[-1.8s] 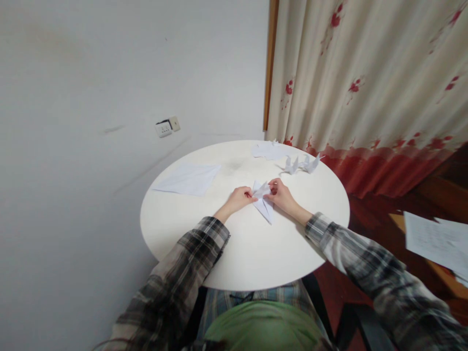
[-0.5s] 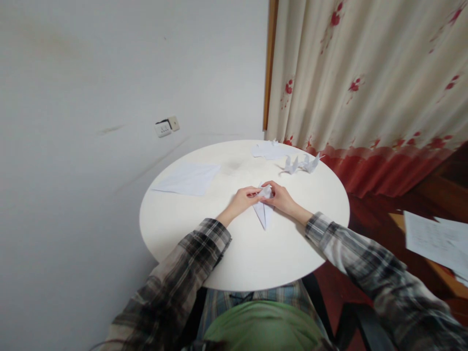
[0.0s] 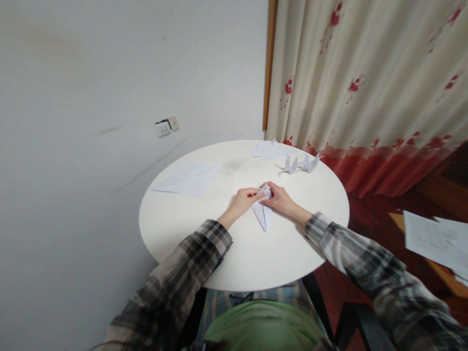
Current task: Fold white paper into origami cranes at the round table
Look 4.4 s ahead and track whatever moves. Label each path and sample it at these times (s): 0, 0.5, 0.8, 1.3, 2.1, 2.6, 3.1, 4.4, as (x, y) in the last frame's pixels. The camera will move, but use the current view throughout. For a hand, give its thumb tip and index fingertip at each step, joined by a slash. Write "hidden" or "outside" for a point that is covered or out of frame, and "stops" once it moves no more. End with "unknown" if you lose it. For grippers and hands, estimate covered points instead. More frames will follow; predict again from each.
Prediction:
right hand: (261, 202)/(261, 189) (262, 201)/(262, 190) (264, 198)/(267, 189) (263, 200)/(266, 191) (265, 196)/(268, 188) (264, 194)/(267, 186) stops

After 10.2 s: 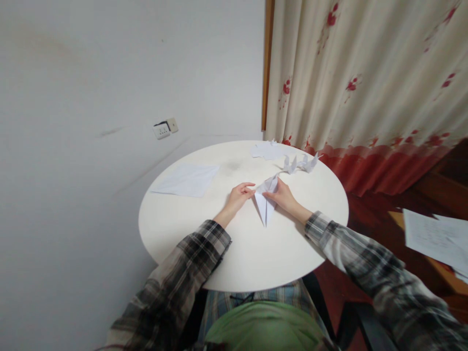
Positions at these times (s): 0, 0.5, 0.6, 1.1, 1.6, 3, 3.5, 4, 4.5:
partly folded white origami paper: (264, 200) (264, 199) (264, 199) (264, 200) (265, 199) (270, 191) stops
left hand: (256, 192)/(255, 186) (256, 192)/(256, 187) (256, 191)/(256, 188) (257, 195)/(257, 190) (260, 196)/(259, 190) (264, 204)/(263, 191) (266, 207)/(265, 195) (265, 206)/(264, 193) (263, 202)/(264, 192)
right hand: (264, 193)/(268, 184) (264, 193)/(269, 185) (264, 193)/(269, 185) (264, 193)/(268, 185) (265, 193)/(268, 185) (274, 184)/(278, 175) stops

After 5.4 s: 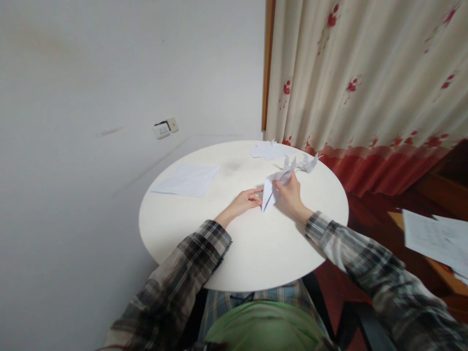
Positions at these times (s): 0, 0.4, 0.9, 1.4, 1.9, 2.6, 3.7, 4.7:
partly folded white origami paper: (272, 189) (272, 189) (271, 191) (272, 191) (272, 190) (277, 184) (264, 201) (263, 205)
left hand: (263, 204)/(264, 192) (265, 202)/(265, 191) (264, 202)/(265, 191) (265, 206)/(265, 192) (265, 205)/(265, 193) (262, 198)/(259, 199) (259, 193)/(257, 190) (263, 196)/(262, 196)
right hand: (276, 182)/(282, 176) (276, 182)/(281, 176) (275, 183)/(279, 175) (275, 184)/(279, 176) (276, 182)/(281, 176) (282, 178)/(288, 171) (264, 192)/(269, 182) (260, 199)/(260, 187)

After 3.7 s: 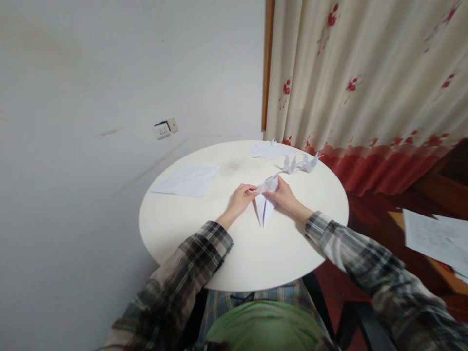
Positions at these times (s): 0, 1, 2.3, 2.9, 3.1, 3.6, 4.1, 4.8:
right hand: (264, 192)/(269, 182) (260, 199)/(260, 188) (262, 194)/(262, 195) (262, 191)/(265, 194) (262, 192)/(265, 195) (261, 192)/(264, 196) stops

